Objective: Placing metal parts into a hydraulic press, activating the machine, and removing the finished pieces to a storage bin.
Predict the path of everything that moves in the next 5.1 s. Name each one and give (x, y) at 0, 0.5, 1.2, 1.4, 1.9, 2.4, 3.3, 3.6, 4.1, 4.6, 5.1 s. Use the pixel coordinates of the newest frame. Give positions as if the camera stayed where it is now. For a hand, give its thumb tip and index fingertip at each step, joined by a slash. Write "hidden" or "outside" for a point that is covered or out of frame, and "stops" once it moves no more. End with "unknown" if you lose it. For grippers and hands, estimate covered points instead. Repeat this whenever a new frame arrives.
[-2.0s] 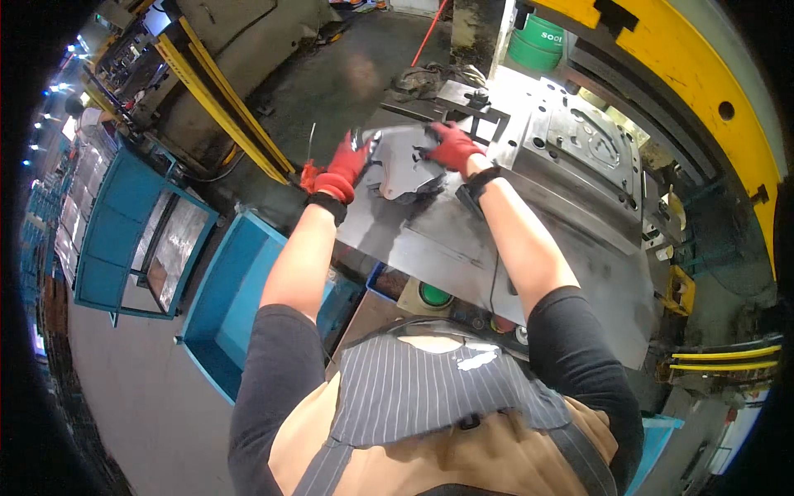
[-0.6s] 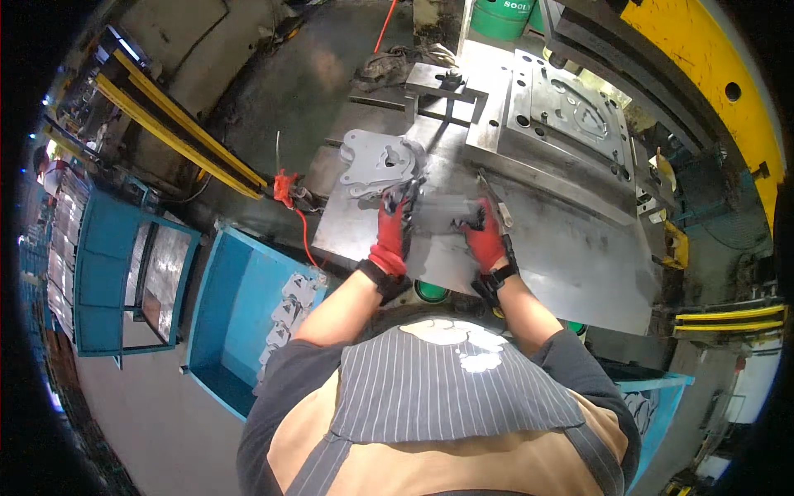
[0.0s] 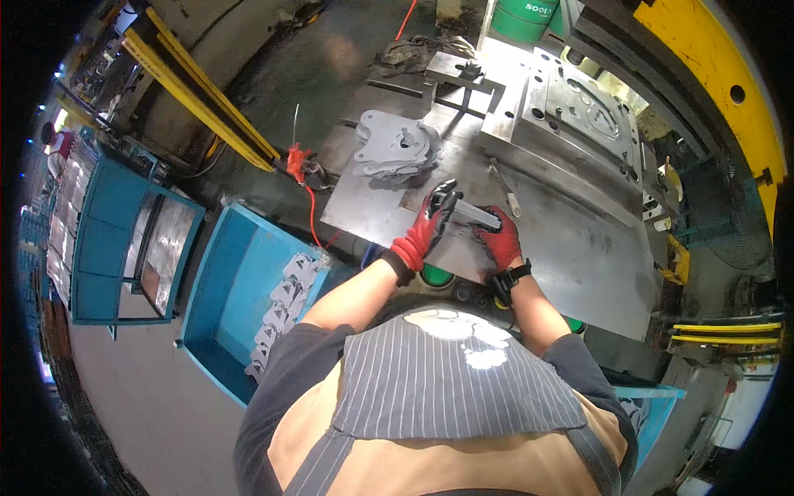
stack of gray stamped metal plates: (471, 215) (459, 217) (369, 343) (352, 356) (279, 356) (284, 320) (291, 328) stops
stack of gray stamped metal plates: (393, 140) (393, 140) (393, 140) (393, 140) (393, 140) (393, 140) (393, 140) (393, 140) (393, 140) (395, 146) (397, 159)
left hand: (445, 203)/(447, 187) (444, 215)/(444, 197) (332, 332)/(361, 318) (311, 359)/(335, 344) (259, 362)/(273, 354) (329, 431)/(333, 433) (354, 436)/(357, 438) (311, 423)/(313, 424) (216, 308)/(219, 302) (351, 147)/(367, 152) (383, 143)/(381, 137)
right hand: (473, 229)/(478, 212) (469, 237)/(474, 220) (387, 331)/(383, 309) (368, 347)/(362, 325) (283, 348)/(280, 343) (282, 317)/(286, 305) (294, 320)/(298, 316) (274, 302)/(280, 296) (314, 231)/(322, 205) (421, 145)/(425, 140) (422, 162)/(432, 146)

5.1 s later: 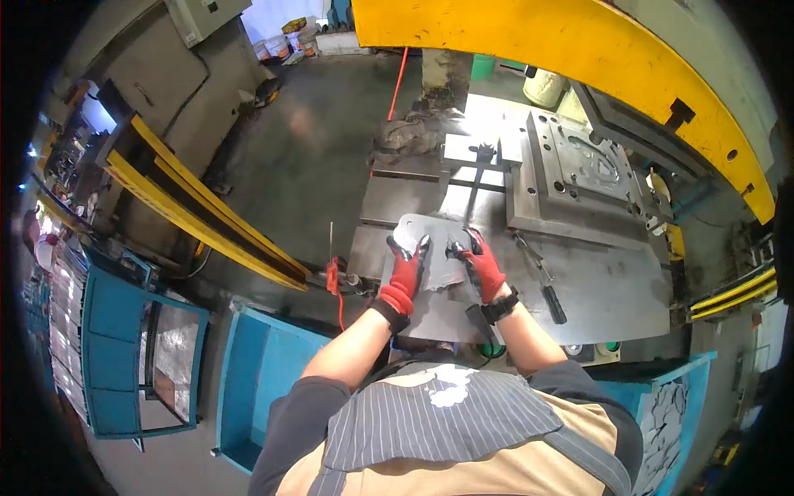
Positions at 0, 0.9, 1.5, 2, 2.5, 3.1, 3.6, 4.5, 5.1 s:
stack of gray stamped metal plates: (433, 252) (489, 289) (497, 301) (398, 340) (341, 419) (332, 402) (345, 394) stops
left hand: (419, 241)/(409, 231) (474, 308)/(457, 277) (479, 298)/(473, 284) (363, 334)/(381, 327) (335, 436)/(343, 429) outside outside (286, 389)/(283, 376) (426, 237)/(439, 242)
right hand: (457, 250)/(462, 231) (507, 298)/(524, 272) (505, 312)/(512, 290) (424, 338)/(420, 314) (342, 411)/(338, 399) (332, 397)/(332, 391) (347, 387)/(349, 377) (410, 312)/(408, 287) (465, 246)/(473, 233)

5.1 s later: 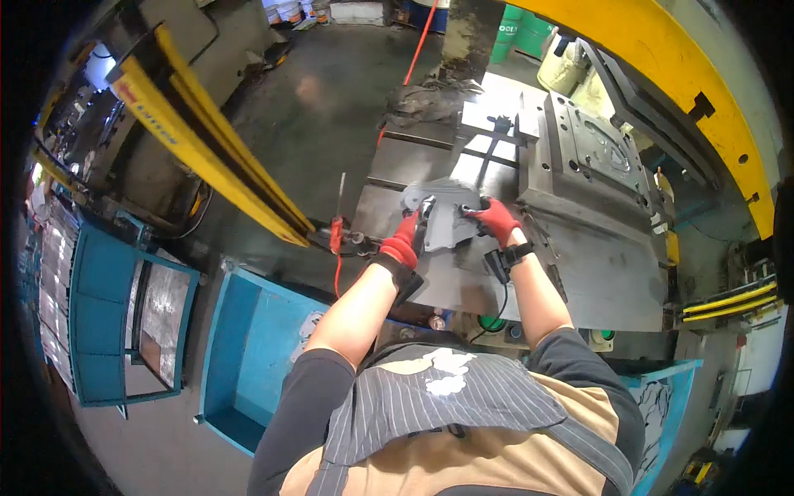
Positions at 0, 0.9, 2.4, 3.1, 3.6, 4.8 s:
stack of gray stamped metal plates: (445, 213) (440, 252) (323, 341) (334, 338) stops
left hand: (428, 199)/(440, 206) (416, 241)/(413, 225) (396, 476)/(396, 487) (410, 476)/(406, 481) (321, 438)/(314, 441) (397, 197)/(414, 189)
right hand: (466, 213)/(474, 201) (454, 269)/(459, 245) (322, 334)/(316, 323) (335, 330)/(330, 320) (357, 362)/(350, 340) (449, 201)/(453, 177)

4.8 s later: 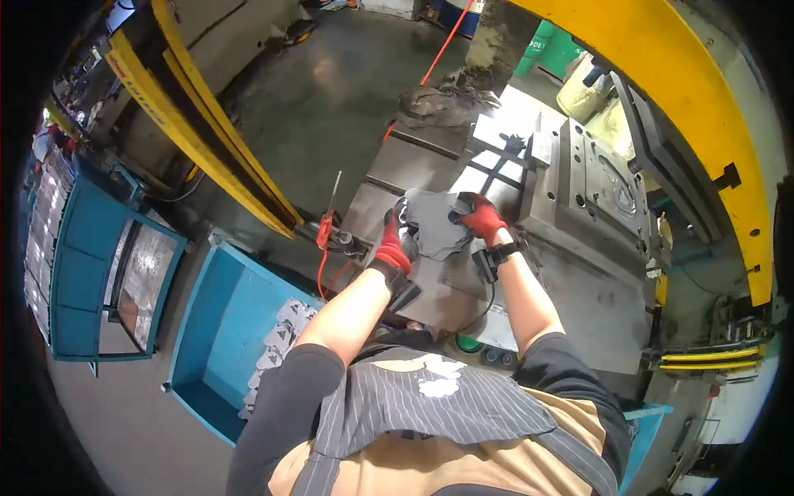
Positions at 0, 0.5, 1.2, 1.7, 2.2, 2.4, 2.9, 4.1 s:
stack of gray stamped metal plates: (435, 223) (463, 238) (469, 267) (451, 269) (313, 357) (274, 395) (255, 421) (246, 418)
left hand: (403, 204)/(422, 199) (441, 213)/(423, 189) (455, 252)/(450, 225) (428, 245)/(422, 231) (291, 347)/(300, 339) (253, 394)/(256, 383) (247, 432)/(247, 429) (258, 460)/(253, 461)
right hand: (455, 218)/(464, 195) (471, 242)/(490, 204) (458, 292)/(485, 249) (467, 280)/(473, 258) (334, 354)/(325, 330) (299, 380)/(293, 362) (261, 413)/(258, 403) (250, 412)/(250, 410)

